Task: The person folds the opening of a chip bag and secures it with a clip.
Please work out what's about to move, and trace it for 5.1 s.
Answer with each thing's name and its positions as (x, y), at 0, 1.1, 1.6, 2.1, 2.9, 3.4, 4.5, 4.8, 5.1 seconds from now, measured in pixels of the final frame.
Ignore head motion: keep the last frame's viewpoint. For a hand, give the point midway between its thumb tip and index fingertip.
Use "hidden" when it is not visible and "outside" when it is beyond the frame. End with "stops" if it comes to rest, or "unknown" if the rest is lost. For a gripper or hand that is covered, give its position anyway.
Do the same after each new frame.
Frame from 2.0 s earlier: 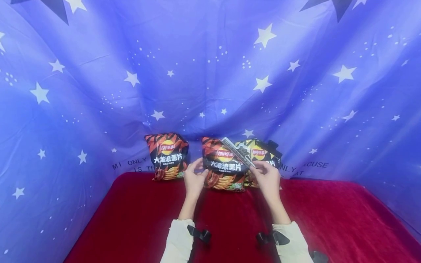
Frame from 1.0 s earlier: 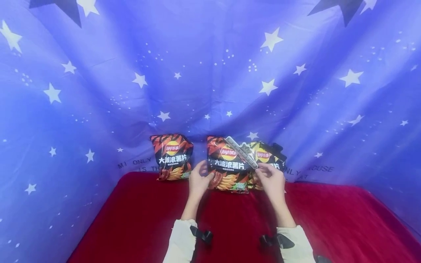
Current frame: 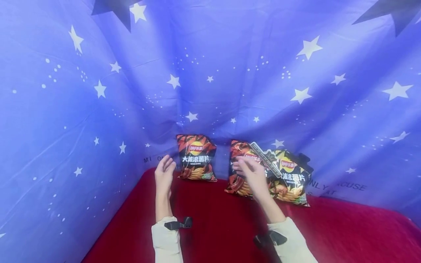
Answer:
red and black chip bag: (197, 158) (197, 158) (193, 153) (215, 143) (265, 167) (259, 174) (249, 203) stops
left hand: (177, 160) (189, 165) (185, 162) (209, 159) (257, 178) (251, 182) (246, 204) (239, 183) (245, 168)
right hand: (244, 160) (216, 166) (215, 162) (242, 154) (288, 180) (280, 190) (265, 210) (270, 206) (274, 203)

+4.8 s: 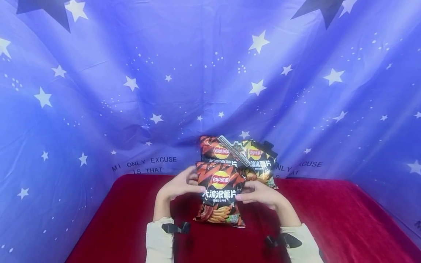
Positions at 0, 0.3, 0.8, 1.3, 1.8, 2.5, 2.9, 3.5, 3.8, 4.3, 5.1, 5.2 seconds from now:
red and black chip bag: (219, 194) (219, 195) (219, 196) (216, 198) (214, 196) (215, 202) (215, 201) (216, 202) (216, 204) stops
left hand: (210, 178) (214, 162) (229, 173) (219, 171) (211, 167) (212, 172) (213, 171) (214, 174) (215, 175) (219, 175) stops
right hand: (241, 195) (244, 191) (244, 194) (242, 194) (239, 186) (240, 190) (240, 187) (243, 190) (243, 191) (243, 191) (241, 194) (241, 194)

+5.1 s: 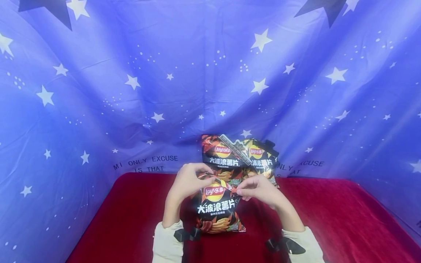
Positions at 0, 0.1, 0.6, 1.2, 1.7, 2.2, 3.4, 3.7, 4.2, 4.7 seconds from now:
red and black chip bag: (217, 206) (217, 206) (218, 206) (218, 204) (219, 203) (221, 199) stops
right hand: (243, 193) (243, 193) (242, 192) (243, 191) (243, 190) (246, 186) (268, 174) (273, 188) (306, 235) (324, 253)

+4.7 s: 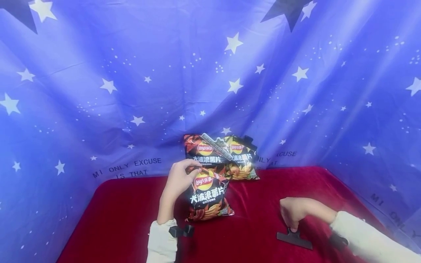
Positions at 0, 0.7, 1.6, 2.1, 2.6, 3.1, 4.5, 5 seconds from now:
black bag clip: (294, 239) (294, 239) (284, 223) (255, 178) (239, 161) (231, 162) (218, 171) (218, 173)
right hand: (300, 232) (299, 232) (290, 218) (261, 174) (250, 157) (242, 156) (229, 165) (226, 168)

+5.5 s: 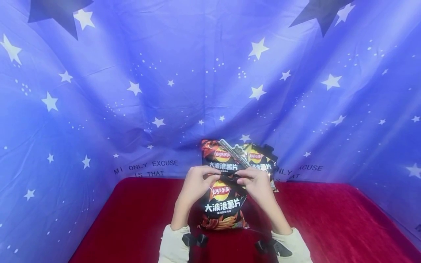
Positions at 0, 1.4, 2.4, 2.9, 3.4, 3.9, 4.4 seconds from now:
red and black chip bag: (222, 203) (222, 202) (213, 198) (188, 176) (180, 171) (181, 172) hidden
black bag clip: (234, 182) (234, 183) (226, 177) (202, 158) (192, 154) (193, 156) hidden
left hand: (225, 175) (212, 185) (201, 188) (177, 164) (169, 159) (172, 160) unknown
right hand: (241, 178) (247, 192) (243, 192) (220, 172) (208, 168) (208, 170) unknown

